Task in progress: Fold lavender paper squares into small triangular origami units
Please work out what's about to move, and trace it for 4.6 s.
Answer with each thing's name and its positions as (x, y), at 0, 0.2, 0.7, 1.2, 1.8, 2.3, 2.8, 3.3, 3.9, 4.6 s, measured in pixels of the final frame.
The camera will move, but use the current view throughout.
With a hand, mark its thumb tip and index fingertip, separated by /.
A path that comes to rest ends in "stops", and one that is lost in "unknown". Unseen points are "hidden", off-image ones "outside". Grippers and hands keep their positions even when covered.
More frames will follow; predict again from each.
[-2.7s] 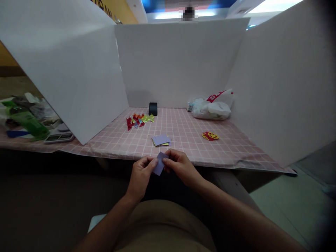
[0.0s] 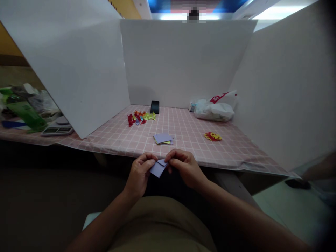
left hand: (157, 160)/(156, 160) (159, 157)/(160, 160) (160, 160)/(158, 165) (161, 162)/(158, 170) (160, 162)/(156, 168) (158, 162)/(157, 169) (157, 161)/(156, 168) (157, 163)/(157, 165) (157, 165)/(155, 164) (155, 161)/(154, 160)
right hand: (168, 162)/(166, 162) (169, 161)/(167, 162) (168, 162)/(166, 162) (160, 163)/(162, 166) (162, 160)/(167, 165) (158, 165)/(162, 169) (159, 162)/(164, 167) (159, 164)/(161, 170) (159, 166)/(159, 164) (160, 166)/(160, 169)

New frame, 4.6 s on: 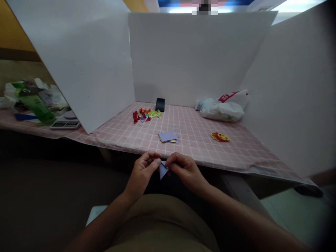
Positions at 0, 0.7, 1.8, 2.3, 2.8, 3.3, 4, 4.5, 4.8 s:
left hand: (161, 159)/(161, 158) (161, 160)/(159, 157) (164, 162)/(164, 165) (164, 161)/(162, 164) (164, 161)/(162, 166) (164, 162)/(162, 168) (161, 159)/(159, 165) (163, 162)/(160, 168) (158, 158)/(154, 166)
right hand: (167, 165)/(167, 168) (167, 165)/(167, 160) (170, 164)/(171, 163) (168, 167)/(169, 166) (170, 166)/(168, 165) (167, 168)/(169, 169) (168, 161)/(167, 160) (165, 162)/(167, 169) (164, 168)/(163, 162)

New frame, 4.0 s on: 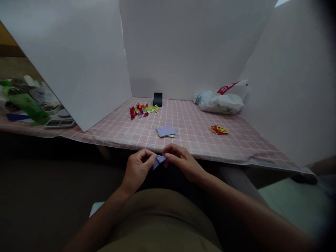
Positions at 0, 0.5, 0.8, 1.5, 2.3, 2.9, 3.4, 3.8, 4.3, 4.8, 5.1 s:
lavender folded origami paper: (159, 161) (160, 165) (156, 161) (162, 164) (161, 165) (159, 168) (158, 170) (160, 162) (157, 163) stops
left hand: (157, 154)/(156, 161) (159, 158)/(156, 163) (155, 154)/(151, 162) (162, 159)/(160, 160) (161, 160)/(157, 164) (161, 160)/(159, 165) (161, 160)/(159, 166) (161, 161)/(157, 155) (159, 159)/(157, 156) (156, 159)/(155, 153) (157, 159)/(156, 153)
right hand: (164, 156)/(163, 155) (161, 158)/(164, 164) (161, 164)/(160, 157) (166, 158)/(165, 157) (165, 158)/(163, 158) (163, 156)/(163, 162) (162, 162)/(161, 164) (164, 155)/(166, 160) (159, 165)/(159, 164) (160, 166)/(158, 167) (163, 169)/(158, 168)

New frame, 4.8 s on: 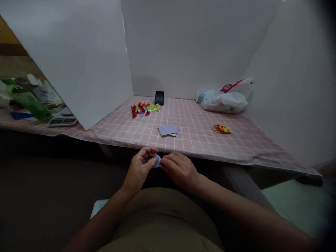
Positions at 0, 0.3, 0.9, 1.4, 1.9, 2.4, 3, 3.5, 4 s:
left hand: (158, 158)/(157, 152) (159, 158)/(158, 152) (161, 159)/(156, 154) (160, 158)/(157, 155) (157, 154)/(153, 153) (156, 155)/(152, 156) (158, 156)/(157, 159) (160, 158)/(161, 163) (162, 160)/(162, 164)
right hand: (162, 165)/(160, 166) (165, 168)/(160, 167) (163, 171)/(160, 170) (163, 172)/(161, 171) (165, 159)/(164, 163) (160, 163)/(163, 168) (163, 159)/(165, 165) (163, 160)/(165, 165) (164, 157)/(166, 166)

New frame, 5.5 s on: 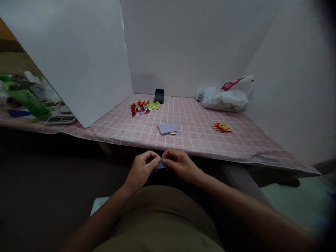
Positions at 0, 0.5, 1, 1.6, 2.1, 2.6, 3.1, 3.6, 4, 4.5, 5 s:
lavender folded origami paper: (161, 164) (158, 162) (158, 153) (157, 156) (159, 158) (162, 148) (165, 145) stops
left hand: (162, 158)/(160, 162) (158, 156)/(158, 160) (155, 149)/(153, 154) (155, 152)/(154, 156) (156, 153)/(155, 160) (160, 146)/(159, 152) (165, 143)/(164, 149) (167, 141)/(167, 146) stops
right hand: (162, 161)/(164, 165) (159, 159)/(162, 163) (160, 144)/(164, 149) (156, 152)/(160, 159) (161, 142)/(163, 156) (165, 142)/(164, 150) (166, 142)/(165, 147) (168, 139)/(166, 144) (167, 142)/(166, 143) (167, 144)/(166, 144) (166, 144)/(166, 145)

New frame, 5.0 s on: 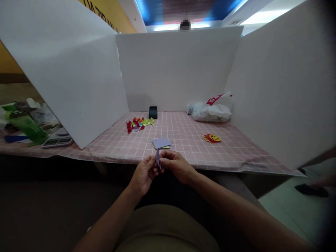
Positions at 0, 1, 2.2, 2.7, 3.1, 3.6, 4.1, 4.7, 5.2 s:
lavender folded origami paper: (159, 160) (158, 160) (160, 162) (159, 162) (160, 164) (158, 167) (158, 171) (161, 172) (160, 174)
left hand: (159, 157)/(158, 162) (158, 156)/(158, 161) (162, 165)/(159, 158) (158, 164)/(158, 159) (156, 167)/(158, 168) (153, 163)/(158, 162) (157, 166)/(158, 163) (158, 167)/(159, 166) (158, 167)/(157, 170)
right hand: (158, 160)/(159, 161) (158, 160)/(159, 162) (165, 165)/(164, 165) (165, 163)/(164, 164) (165, 164)/(161, 164) (165, 167)/(158, 171) (161, 172)/(153, 174) (163, 168)/(158, 171) (161, 170)/(158, 176)

